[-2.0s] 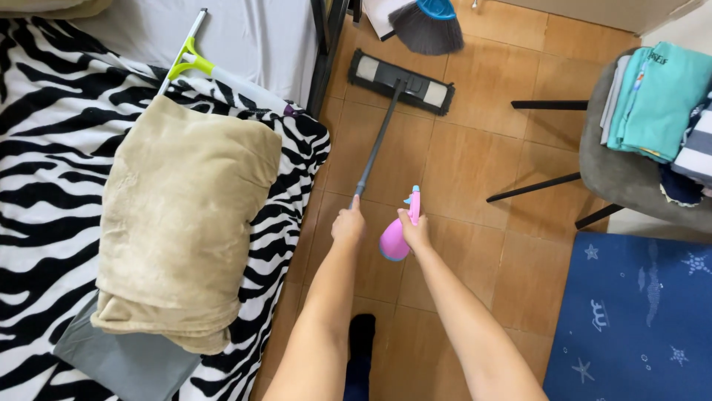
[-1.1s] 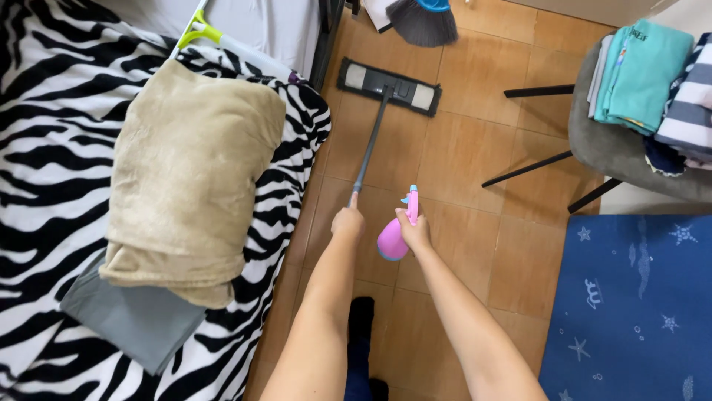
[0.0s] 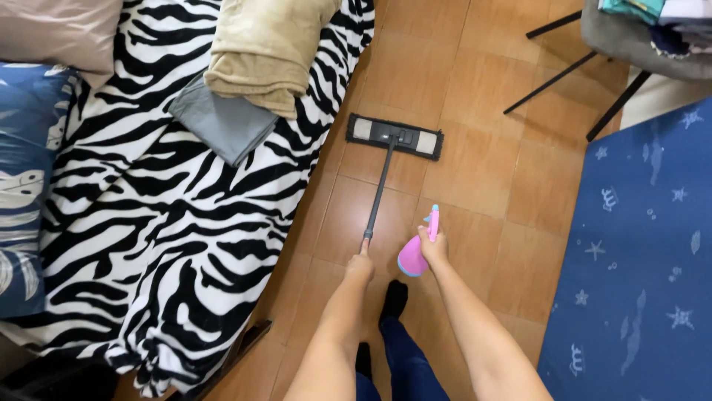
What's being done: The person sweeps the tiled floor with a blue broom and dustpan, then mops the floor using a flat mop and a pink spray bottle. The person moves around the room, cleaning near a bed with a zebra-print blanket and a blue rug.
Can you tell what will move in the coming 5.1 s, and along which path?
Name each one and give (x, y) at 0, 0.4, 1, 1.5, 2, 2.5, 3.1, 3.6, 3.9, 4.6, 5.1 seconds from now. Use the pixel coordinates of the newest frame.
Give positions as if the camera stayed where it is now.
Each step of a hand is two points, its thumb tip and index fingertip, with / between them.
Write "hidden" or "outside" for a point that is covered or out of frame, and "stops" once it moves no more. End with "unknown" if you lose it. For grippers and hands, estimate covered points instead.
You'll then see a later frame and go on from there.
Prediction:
gray flat mop: (394, 138) (396, 191) (446, 207) (488, 153) (501, 95) (513, 20) outside outside (522, 6) (510, 84) (498, 145)
pink spray bottle: (415, 253) (408, 301) (441, 306) (493, 264) (524, 219) (519, 146) (532, 98) (538, 117) (534, 127) (523, 209) (516, 265)
left hand: (365, 262)/(362, 235) (356, 330)/(360, 291) (368, 335)/(379, 308) (449, 277)/(446, 257) (463, 202)/(459, 182) (479, 129)/(475, 112) (499, 85)/(492, 67) (499, 80)/(494, 64) (495, 118)/(490, 99) (477, 194)/(472, 176) (456, 260)/(453, 239)
right hand: (420, 227)/(427, 219) (416, 275)/(426, 265) (451, 281)/(462, 272) (501, 238)/(508, 231) (531, 194)/(539, 185) (525, 124)/(530, 119) (541, 79)/(548, 74) (546, 98)/(552, 94) (543, 106)/(548, 101) (531, 185)/(534, 179) (528, 242)/(537, 235)

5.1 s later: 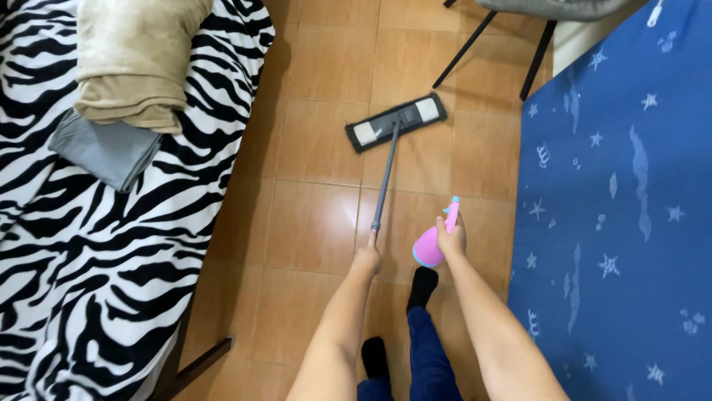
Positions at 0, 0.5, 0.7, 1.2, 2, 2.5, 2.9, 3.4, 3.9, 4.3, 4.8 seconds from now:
gray flat mop: (396, 123) (429, 192) (440, 194) (467, 166) (484, 128) (500, 114) (515, 114) (519, 173) (492, 172) (510, 145) (521, 114)
pink spray bottle: (432, 244) (441, 291) (452, 287) (483, 262) (507, 209) (508, 209) (511, 223) (485, 261) (476, 288) (496, 273) (532, 249)
left hand: (375, 248)/(370, 228) (350, 320)/(360, 292) (338, 304)/(355, 279) (423, 295)/(410, 279) (449, 283)/(432, 266) (463, 258)/(447, 241) (433, 229)/(427, 214) (407, 260)/(402, 253) (390, 270)/(388, 271) (449, 262)/(442, 253) (497, 233)/(486, 220)
right hand: (438, 218)/(448, 209) (450, 263)/(462, 253) (461, 258)/(473, 246) (490, 233)/(498, 222) (513, 174)/(517, 171) (516, 175)/(519, 170) (520, 193)/(525, 186) (501, 229)/(503, 225) (492, 255)/(499, 247) (509, 242)/(513, 234) (541, 216)/(545, 206)

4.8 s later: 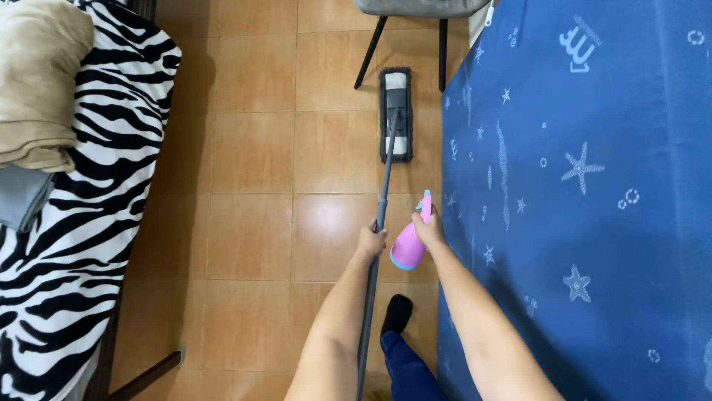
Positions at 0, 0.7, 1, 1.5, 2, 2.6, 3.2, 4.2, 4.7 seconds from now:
gray flat mop: (396, 115) (399, 78) (400, 59) (403, 47) (402, 29) (406, 27) (396, 44) (413, 47) (375, 84)
pink spray bottle: (409, 244) (412, 219) (417, 196) (415, 164) (414, 143) (412, 158) (398, 178) (409, 176) (358, 197)
left hand: (386, 231)/(379, 218) (398, 210)/(388, 198) (401, 176)/(393, 167) (407, 159)/(400, 150) (407, 129)/(400, 119) (405, 130)/(400, 117) (388, 168)/(383, 155) (369, 160)/(372, 141) (307, 195)/(316, 176)
right hand: (415, 213)/(421, 202) (414, 192)/(421, 181) (422, 170)/(429, 161) (414, 143)/(420, 134) (413, 126)/(419, 117) (416, 140)/(421, 133) (398, 155)/(406, 146) (414, 152)/(424, 142) (366, 172)/(376, 162)

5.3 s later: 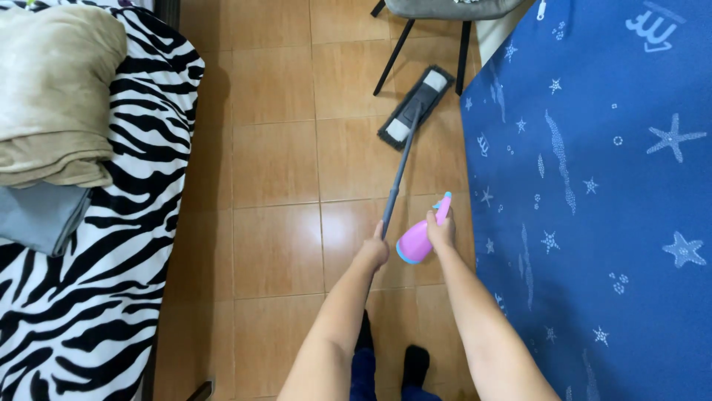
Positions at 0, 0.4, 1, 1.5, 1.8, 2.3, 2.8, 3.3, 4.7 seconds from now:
gray flat mop: (417, 108) (439, 176) (447, 217) (428, 278) (408, 319) (401, 258) (402, 265) (412, 323) (298, 382)
pink spray bottle: (418, 239) (440, 290) (467, 364) (435, 400) outside outside outside outside outside
left hand: (384, 241)/(378, 219) (390, 341)/(385, 311) (398, 356)/(393, 329) outside outside outside outside outside outside
right hand: (429, 212)/(439, 203) (452, 260)/(461, 250) (476, 332)/(486, 318) (448, 371)/(460, 356) (437, 393)/(448, 379) (448, 378)/(453, 363) (451, 376)/(454, 367) (438, 383)/(442, 371) outside

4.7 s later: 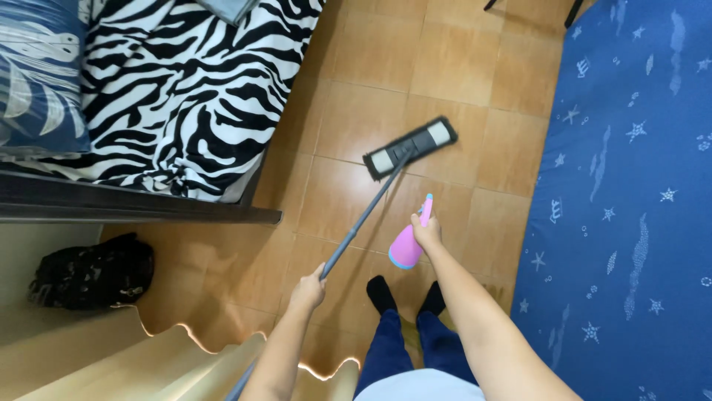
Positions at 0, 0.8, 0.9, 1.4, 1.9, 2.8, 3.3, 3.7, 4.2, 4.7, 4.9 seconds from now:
gray flat mop: (409, 148) (390, 93) (387, 74) (368, 42) (371, 100) (372, 128) (351, 69) (329, 46) (317, 115) (333, 177) (328, 168)
pink spray bottle: (407, 244) (425, 211) (430, 197) (432, 162) (431, 186) (454, 183) (462, 134) (444, 136) (430, 170) (422, 211) (426, 206)
left hand: (324, 281)/(323, 262) (340, 225)/(332, 213) (341, 204)/(333, 194) (364, 165)/(362, 165) (381, 242)/(367, 229) (409, 264)/(396, 250) (428, 179)/(412, 174) (396, 142)/(383, 140) (413, 228)/(397, 223) (459, 297)/(439, 290) (444, 280)/(426, 274)
right hand: (413, 215)/(423, 205) (421, 181)/(427, 171) (426, 168)/(433, 159) (423, 135)/(425, 123) (417, 158)/(418, 144) (435, 160)/(432, 147) (443, 113)/(440, 102) (426, 117)/(421, 104) (410, 154)/(404, 142) (400, 197)/(393, 187) (406, 191)/(399, 182)

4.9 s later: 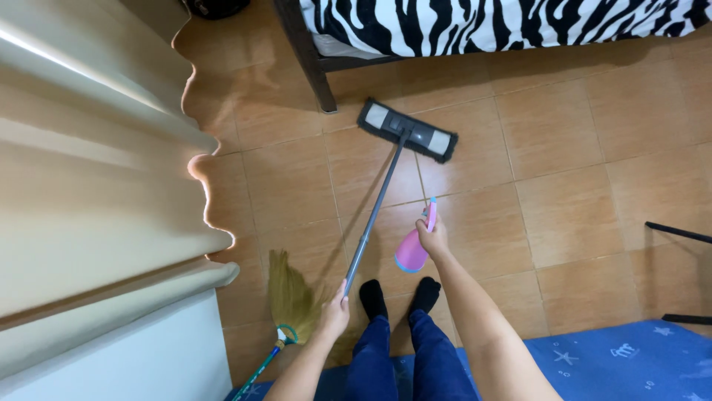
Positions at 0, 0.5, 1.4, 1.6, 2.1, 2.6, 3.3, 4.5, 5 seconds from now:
gray flat mop: (406, 131) (431, 92) (397, 137) (381, 161) (320, 213) (299, 178) (268, 215) (193, 73) (198, 75)
pink spray bottle: (413, 248) (442, 252) (456, 282) (453, 283) (410, 297) (381, 301) (359, 276) (274, 208) (273, 201)
left hand: (347, 297)/(345, 277) (377, 236)/(373, 222) (349, 303)/(344, 286) (333, 335)/(328, 316) (288, 386)/(285, 368) (305, 299)/(311, 303) (301, 383)/(289, 368) (241, 193)/(233, 186) (248, 226)/(240, 214)
right hand: (418, 221)/(425, 211) (434, 220)/(437, 209) (439, 249)/(442, 240) (432, 253)/(435, 237) (390, 268)/(391, 249) (355, 283)/(353, 259) (331, 264)/(325, 242) (260, 185)/(266, 169) (262, 177)/(269, 164)

